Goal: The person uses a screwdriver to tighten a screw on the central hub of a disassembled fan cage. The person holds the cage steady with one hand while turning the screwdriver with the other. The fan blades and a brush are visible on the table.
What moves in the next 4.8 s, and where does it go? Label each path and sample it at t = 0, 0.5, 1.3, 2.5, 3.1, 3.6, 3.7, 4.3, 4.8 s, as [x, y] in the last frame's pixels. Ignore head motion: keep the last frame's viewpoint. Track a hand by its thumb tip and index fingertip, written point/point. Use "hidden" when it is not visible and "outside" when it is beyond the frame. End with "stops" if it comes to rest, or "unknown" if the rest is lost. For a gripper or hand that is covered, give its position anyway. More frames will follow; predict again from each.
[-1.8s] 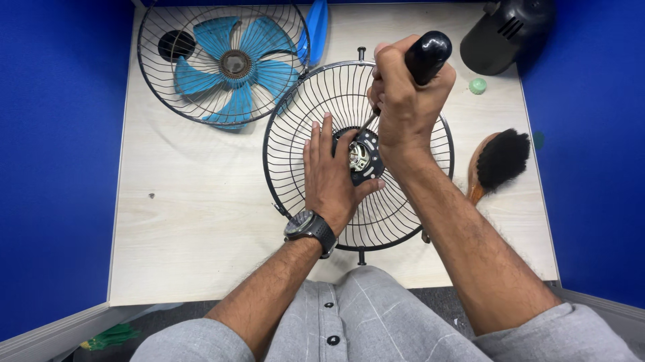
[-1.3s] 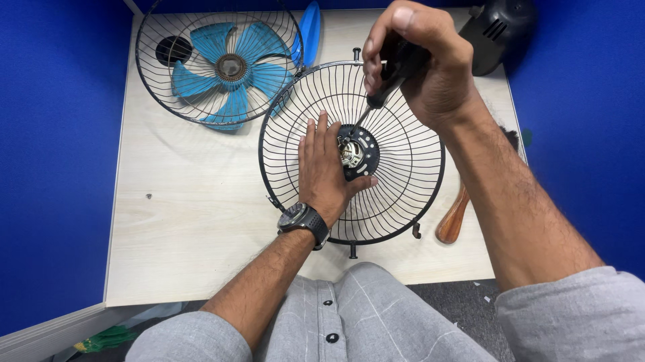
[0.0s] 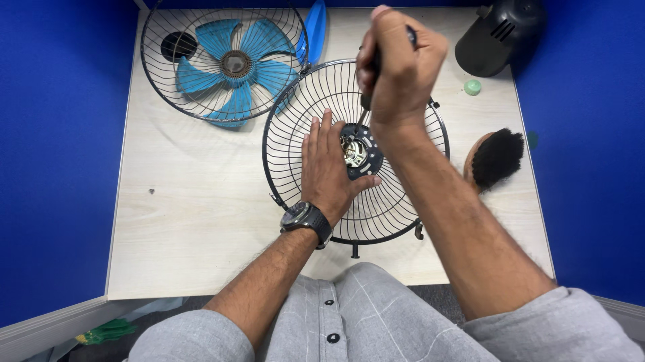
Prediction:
black-handled screwdriver: [375, 78] [484, 99] [514, 133] [480, 194] [477, 200] [478, 209] [476, 209] [473, 217] [467, 217]
left hand: [382, 185]/[340, 123] [375, 188]/[339, 122] [295, 147]/[289, 137] [291, 130]/[294, 128] [290, 154]/[293, 140] [297, 163]/[296, 153] [295, 164]/[296, 154] [299, 176]/[305, 167] [297, 165]/[312, 162]
right hand: [382, 18]/[371, 60] [454, 74]/[469, 76] [490, 121]/[498, 118] [455, 160]/[452, 153] [444, 166]/[449, 158] [445, 179]/[448, 169] [444, 181]/[448, 170] [439, 182]/[442, 179] [432, 190]/[435, 180]

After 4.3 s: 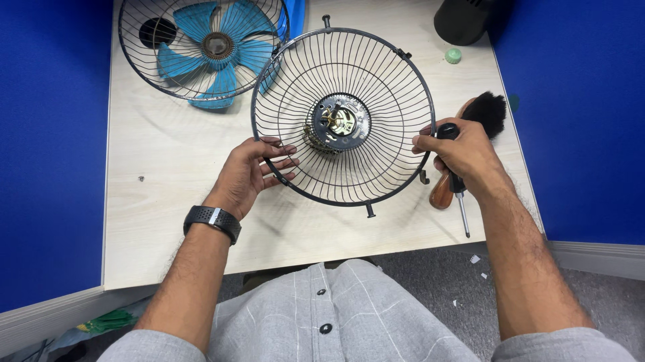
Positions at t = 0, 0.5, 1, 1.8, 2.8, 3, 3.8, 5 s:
black-handled screwdriver: [456, 179] [450, 180] [450, 177] [446, 170] [450, 173] [468, 168] [371, 133] [396, 117]
wire fan cage with motor hub: [342, 120] [339, 119] [337, 120] [330, 120] [329, 123] [327, 124] [321, 123] [315, 123]
left hand: [270, 148]/[279, 139] [266, 135]/[286, 134] [260, 123]/[289, 128] [254, 129]/[281, 125] [261, 134]/[282, 121] [246, 121]/[276, 126] [144, 197]/[117, 190] [145, 181]/[144, 182]
right hand: [419, 146]/[423, 142] [412, 155]/[417, 145] [410, 158]/[415, 147] [407, 148]/[411, 137] [410, 139]/[418, 134] [425, 125]/[437, 119] [355, 154]/[356, 134] [372, 136]/[375, 119]

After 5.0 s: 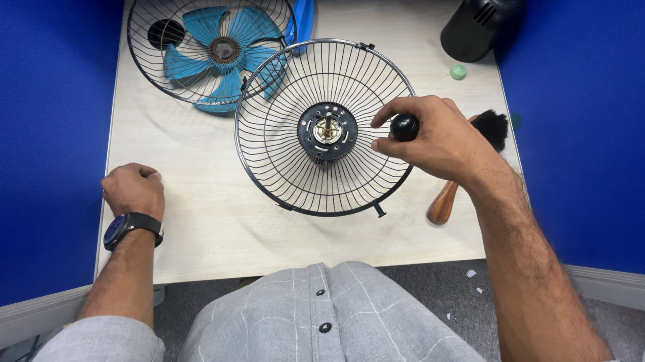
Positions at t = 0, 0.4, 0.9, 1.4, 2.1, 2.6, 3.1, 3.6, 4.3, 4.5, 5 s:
black-handled screwdriver: [404, 128] [412, 133] [420, 137] [421, 137] [444, 131] [443, 184] [443, 183] [440, 192] [433, 208] stops
wire fan cage with motor hub: [326, 130] [332, 130] [330, 127] [332, 128] [331, 128] [333, 129] [334, 128] [335, 129] [340, 127] stops
small metal screw: hidden [248, 97] hidden hidden [310, 132] [310, 129] [309, 130] [306, 129] hidden hidden hidden
left hand: [155, 176]/[154, 177] [242, 105]/[241, 95] [306, 132]/[313, 124] [306, 136]/[311, 127] [303, 140]/[302, 131] [304, 137]/[299, 131] [306, 138]/[299, 134] [305, 136]/[298, 131] [226, 87]/[222, 82] [230, 130]/[230, 127] [309, 168]/[306, 135]
right hand: [381, 145]/[384, 129] [387, 150]/[392, 134] [396, 152]/[401, 138] [394, 152]/[400, 139] [409, 137]/[443, 127] [416, 145]/[413, 148] [420, 142]/[415, 145] [417, 152]/[416, 152] [414, 167]/[415, 166] [413, 167]/[414, 166] [410, 166]/[409, 167]

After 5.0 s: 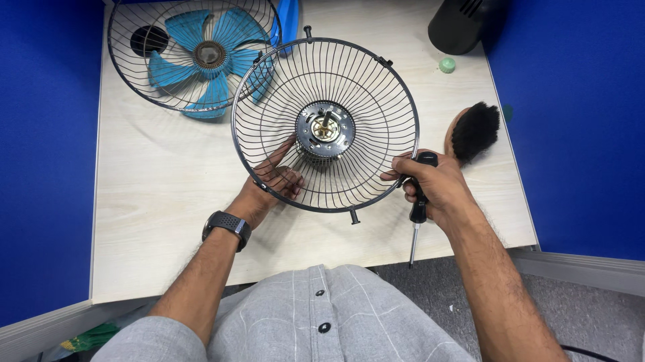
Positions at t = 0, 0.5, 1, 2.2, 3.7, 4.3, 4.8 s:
right hand: [397, 165]/[396, 166] [389, 170]/[390, 159] [382, 169]/[386, 161] [386, 171]/[386, 160] stops

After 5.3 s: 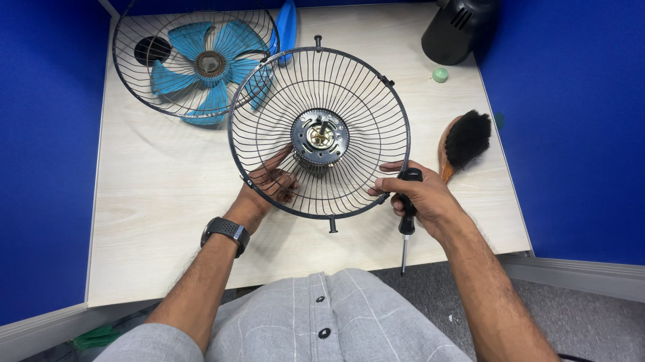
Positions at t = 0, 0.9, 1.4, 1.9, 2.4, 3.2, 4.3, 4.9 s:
left hand: [293, 176]/[289, 150] [302, 152]/[304, 145] [320, 158]/[314, 148] [320, 158]/[305, 138] [320, 159]/[304, 141] [318, 159]/[316, 152] [324, 155]/[320, 150] [315, 154]/[312, 151]

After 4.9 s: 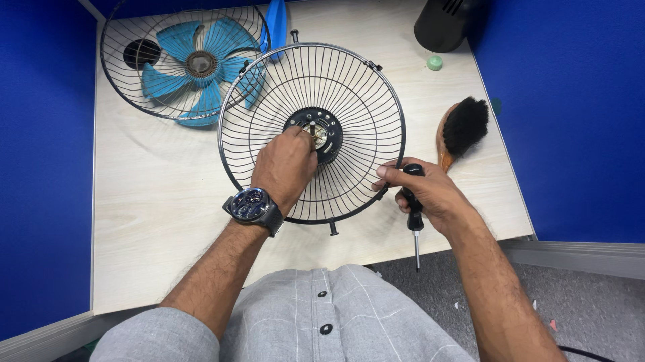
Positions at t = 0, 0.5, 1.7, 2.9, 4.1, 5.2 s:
black-handled screwdriver: [415, 213] [424, 209] [507, 118] [396, 131] [411, 122] [373, 107]
left hand: [310, 154]/[306, 151] [311, 159]/[308, 154] [313, 160]/[314, 154] [312, 157]/[302, 147] [319, 156]/[301, 127] [319, 159]/[303, 132]
right hand: [380, 173]/[384, 176] [390, 169]/[395, 174] [492, 100]/[508, 81] [394, 120]/[396, 102] [416, 116]/[418, 95] [357, 111]/[373, 69]

